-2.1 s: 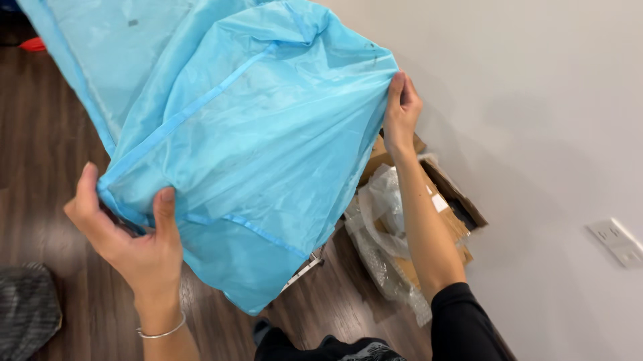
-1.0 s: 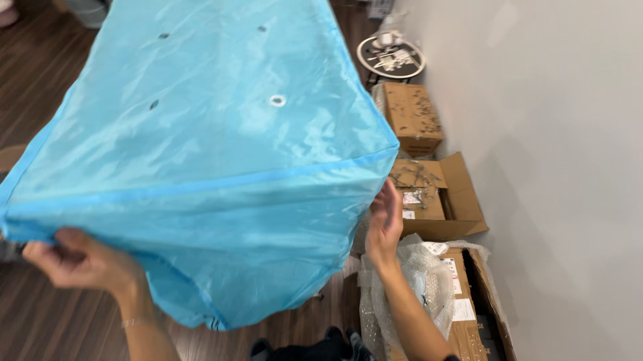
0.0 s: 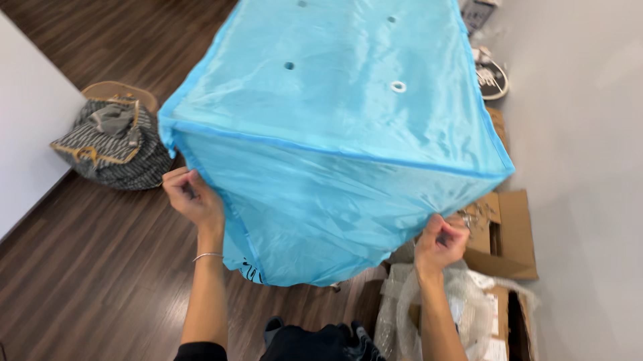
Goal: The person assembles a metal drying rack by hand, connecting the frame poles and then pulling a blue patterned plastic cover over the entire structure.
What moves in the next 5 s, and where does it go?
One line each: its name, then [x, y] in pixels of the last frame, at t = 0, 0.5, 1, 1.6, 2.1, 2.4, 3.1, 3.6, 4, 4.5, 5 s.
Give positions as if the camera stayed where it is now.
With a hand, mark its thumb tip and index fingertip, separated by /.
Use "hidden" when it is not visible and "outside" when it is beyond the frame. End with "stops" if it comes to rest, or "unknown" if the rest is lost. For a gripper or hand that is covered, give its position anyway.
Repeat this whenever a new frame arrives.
blue patterned plastic cover: [332, 145] [331, 153] [362, 169] [362, 200] [355, 216] [355, 216] [324, 232] [320, 230] [327, 229] [320, 239] [315, 235]
left hand: [196, 170]/[193, 179] [223, 196]/[224, 202] [232, 222]/[226, 229] [228, 235]/[227, 235] [241, 294]/[231, 289] [271, 294]/[270, 289] [267, 257]/[270, 256] [263, 263]/[265, 269] [263, 267]/[265, 273] [259, 264]/[257, 261] [257, 260]/[255, 262]
right hand: [435, 216]/[443, 226] [410, 224]/[412, 224] [385, 248]/[393, 243] [386, 257]/[392, 259] [358, 293]/[360, 288] [360, 298]/[358, 296] [362, 272]/[356, 265] [352, 277]/[349, 279] [346, 283]/[344, 284] [342, 282]/[346, 278] [336, 277]/[340, 274]

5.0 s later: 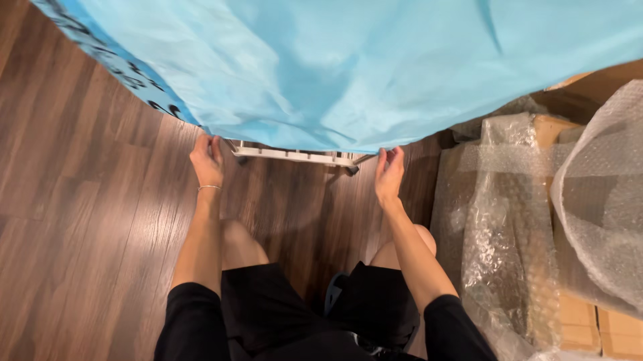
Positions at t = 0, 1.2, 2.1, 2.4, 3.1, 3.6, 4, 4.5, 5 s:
blue patterned plastic cover: [337, 65] [334, 100] [367, 68] [429, 89] [430, 101] [378, 53] [331, 97] [219, 132] [227, 113]
wheeled metal drying rack frame: [296, 155] [296, 155] [328, 176] [299, 142] [261, 143] [357, 112] [336, 140] [264, 174] [188, 200]
left hand: [216, 135]/[213, 139] [230, 139]/[234, 137] [275, 159]/[279, 164] [342, 207]/[343, 202] [227, 109]/[216, 96] [185, 116]/[148, 98] [151, 154]/[146, 147] [135, 215]/[123, 211] [250, 197]/[238, 198]
right hand: [383, 150]/[390, 144] [384, 148]/[382, 149] [396, 168]/[402, 162] [377, 184]/[396, 175] [398, 214]/[401, 211] [458, 161]/[470, 150] [452, 180]/[458, 169] [389, 132]/[400, 115] [267, 214]/[263, 178]

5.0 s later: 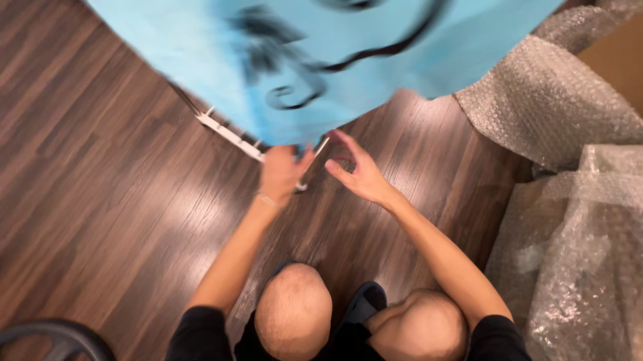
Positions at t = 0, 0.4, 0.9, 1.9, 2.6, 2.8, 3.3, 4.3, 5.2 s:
blue patterned plastic cover: [316, 60] [310, 58] [307, 65] [310, 83] [279, 75] [273, 53] outside hidden hidden
wheeled metal drying rack frame: [251, 145] [281, 141] [291, 136] [291, 136] [297, 135] [302, 130] [254, 127] hidden hidden
left hand: [312, 151]/[300, 150] [336, 147]/[329, 122] [203, 118]/[218, 114] [226, 148]/[232, 148] [206, 134]/[200, 135] [219, 116]/[192, 115] [207, 90]/[189, 69] unknown
right hand: [328, 165]/[334, 130] [365, 106]/[382, 91] [390, 109]/[393, 108] [367, 137]/[362, 143] [391, 130]/[391, 125] [382, 114]/[382, 106] [293, 143]/[302, 133] unknown

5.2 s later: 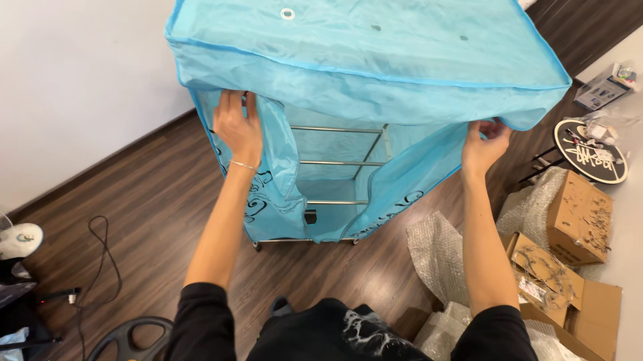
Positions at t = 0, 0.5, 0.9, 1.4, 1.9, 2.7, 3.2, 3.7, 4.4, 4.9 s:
blue patterned plastic cover: [337, 105] [349, 123] [358, 126] [356, 131] [339, 137] [186, 147] [116, 157] [72, 76] [59, 48] [155, 96]
wheeled metal drying rack frame: [332, 165] [332, 165] [332, 165] [332, 165] [331, 189] [194, 166] [152, 164] [113, 101] [89, 66] [173, 148]
left hand: [250, 90]/[245, 89] [264, 113]/[262, 111] [359, 148]/[366, 139] [254, 131]/[238, 125] [184, 117]/[169, 108] outside outside outside outside [114, 127]/[95, 125]
right hand: [474, 119]/[492, 115] [474, 119]/[483, 114] [383, 152]/[385, 146] [526, 144]/[550, 134] [497, 117]/[515, 117] [318, 46]/[317, 44] unknown

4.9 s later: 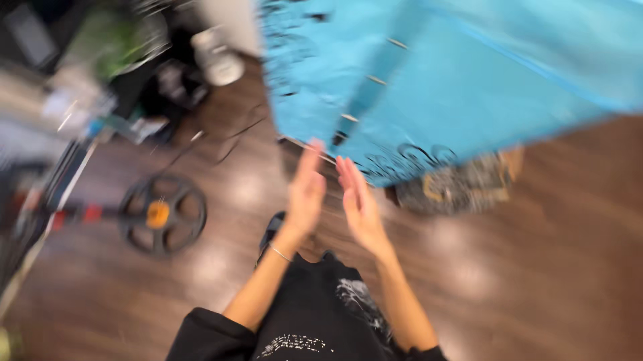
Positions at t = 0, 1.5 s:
left hand: [319, 173]/[315, 144] outside
right hand: [347, 189]/[352, 160] outside

